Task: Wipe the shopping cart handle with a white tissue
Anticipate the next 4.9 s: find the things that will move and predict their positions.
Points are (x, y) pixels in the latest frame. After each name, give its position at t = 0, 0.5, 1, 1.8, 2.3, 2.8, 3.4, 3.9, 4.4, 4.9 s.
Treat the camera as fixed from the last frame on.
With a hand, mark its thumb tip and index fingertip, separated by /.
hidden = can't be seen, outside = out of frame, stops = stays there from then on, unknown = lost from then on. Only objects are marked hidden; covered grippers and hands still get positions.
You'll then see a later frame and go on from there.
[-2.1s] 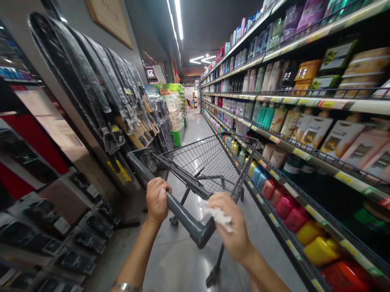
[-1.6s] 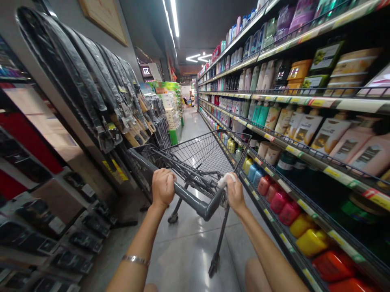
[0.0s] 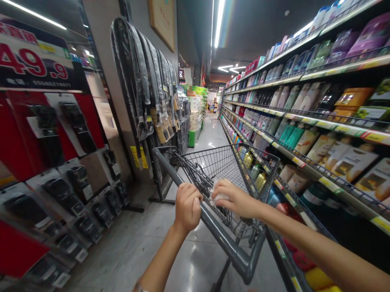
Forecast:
white tissue: (217, 193) (207, 186) (195, 182) (229, 183) (187, 204) (164, 168) (174, 182) (198, 212) (181, 186) (172, 174)
left hand: (197, 198)/(202, 207) (200, 206)/(206, 215) (199, 205)/(204, 215) (183, 225)/(191, 233) (183, 237)/(193, 245) unknown
right hand: (215, 203)/(213, 202) (210, 200)/(207, 203) (196, 182)/(196, 185) (222, 169)/(221, 173) (190, 199)/(186, 199) (163, 174)/(159, 167) (176, 189)/(170, 187) (205, 226)/(192, 216) (185, 195)/(177, 193) (174, 178)/(167, 177)

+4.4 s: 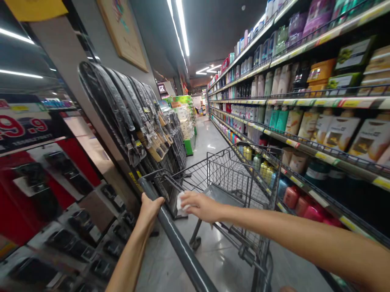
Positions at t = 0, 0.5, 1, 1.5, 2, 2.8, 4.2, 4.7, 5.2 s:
grey wire shopping cart: (218, 204) (216, 204) (220, 203) (217, 202) (217, 198) (215, 200) hidden (224, 208) (225, 211)
white tissue: (182, 204) (171, 193) (195, 214) (227, 201) (204, 208) (174, 184) (208, 235) (186, 206) (191, 222)
right hand: (188, 212)/(179, 212) (174, 197)/(167, 197) (201, 227)/(190, 219) (229, 210)/(220, 200) (203, 215)/(195, 212) (176, 190)/(173, 193) (219, 249)/(204, 254) (192, 206)/(184, 206) (197, 227)/(191, 233)

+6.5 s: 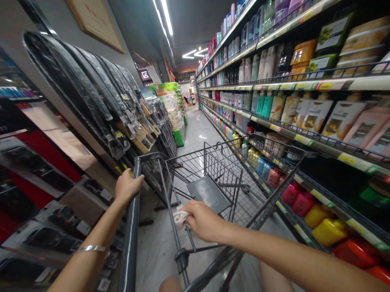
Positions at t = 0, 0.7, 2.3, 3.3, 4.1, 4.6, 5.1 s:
white tissue: (180, 217) (220, 151) hidden (203, 154) (222, 170) (229, 143) (237, 174)
right hand: (188, 219)/(180, 226) (225, 157)/(217, 154) unknown

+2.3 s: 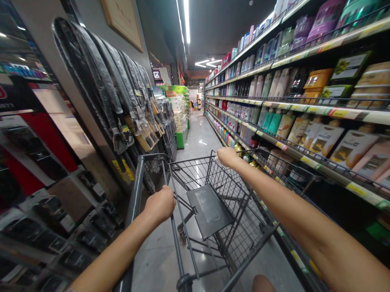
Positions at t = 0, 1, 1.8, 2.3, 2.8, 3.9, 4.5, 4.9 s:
grey wire shopping cart: (214, 208) (215, 206) (218, 207) (218, 208) (217, 206) (223, 204) (219, 206) (223, 207)
white tissue: hidden (209, 162) (228, 182) (240, 154) (246, 189) (226, 192) (214, 183) (215, 192)
left hand: (169, 197)/(165, 191) (168, 195)/(166, 192) (169, 193)/(168, 193) (170, 192)/(169, 193) (170, 191)/(168, 193) (208, 172)/(217, 156) (205, 180)/(214, 167) (209, 166)/(203, 160)

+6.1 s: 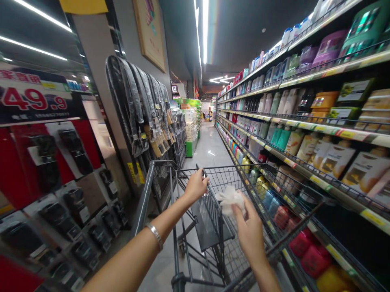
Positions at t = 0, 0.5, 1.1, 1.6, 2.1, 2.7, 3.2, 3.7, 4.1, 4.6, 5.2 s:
grey wire shopping cart: (222, 221) (221, 221) (220, 223) (219, 223) (220, 222) (220, 223) (217, 222) stops
white tissue: (230, 200) (217, 217) (209, 208) (205, 184) (206, 186) (210, 207) (211, 219) (201, 208) (194, 200) (200, 213) (198, 198)
left hand: (208, 179)/(207, 171) (205, 180)/(205, 175) (206, 181)/(205, 177) (204, 182)/(203, 177) (203, 181)/(203, 176) (201, 182)/(202, 180) (200, 182)/(199, 180) (190, 185)/(187, 180) (190, 185)/(187, 180) (193, 186)/(189, 181) (192, 185)/(189, 183)
right hand: (234, 207)/(233, 196) (225, 225)/(215, 220) (211, 204)/(207, 210) (205, 184)/(204, 190) (206, 189)/(198, 190) (213, 218)/(204, 219) (214, 220)/(208, 226) unknown

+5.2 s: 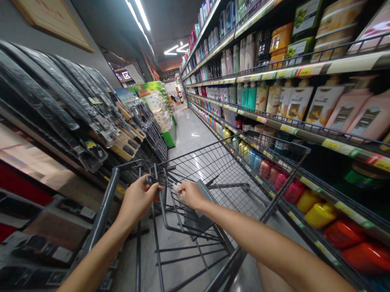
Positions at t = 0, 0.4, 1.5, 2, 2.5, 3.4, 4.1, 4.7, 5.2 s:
grey wire shopping cart: (198, 207) (198, 205) (204, 212) (205, 211) (203, 216) (202, 216) (201, 217) (205, 216) (207, 214)
white tissue: (177, 191) (189, 199) (193, 226) (199, 198) (198, 202) (196, 208) (197, 195) (198, 179) (190, 174)
left hand: (160, 183)/(159, 181) (161, 184)/(160, 182) (159, 188)/(159, 186) (162, 188)/(160, 184) (155, 192)/(157, 193) (154, 192)/(156, 191) (168, 188)/(164, 173) (184, 194)/(185, 167) (186, 185)/(186, 166)
right hand: (182, 193)/(176, 198) (195, 208)/(191, 207) (198, 230)/(194, 223) (205, 208)/(201, 200) unknown

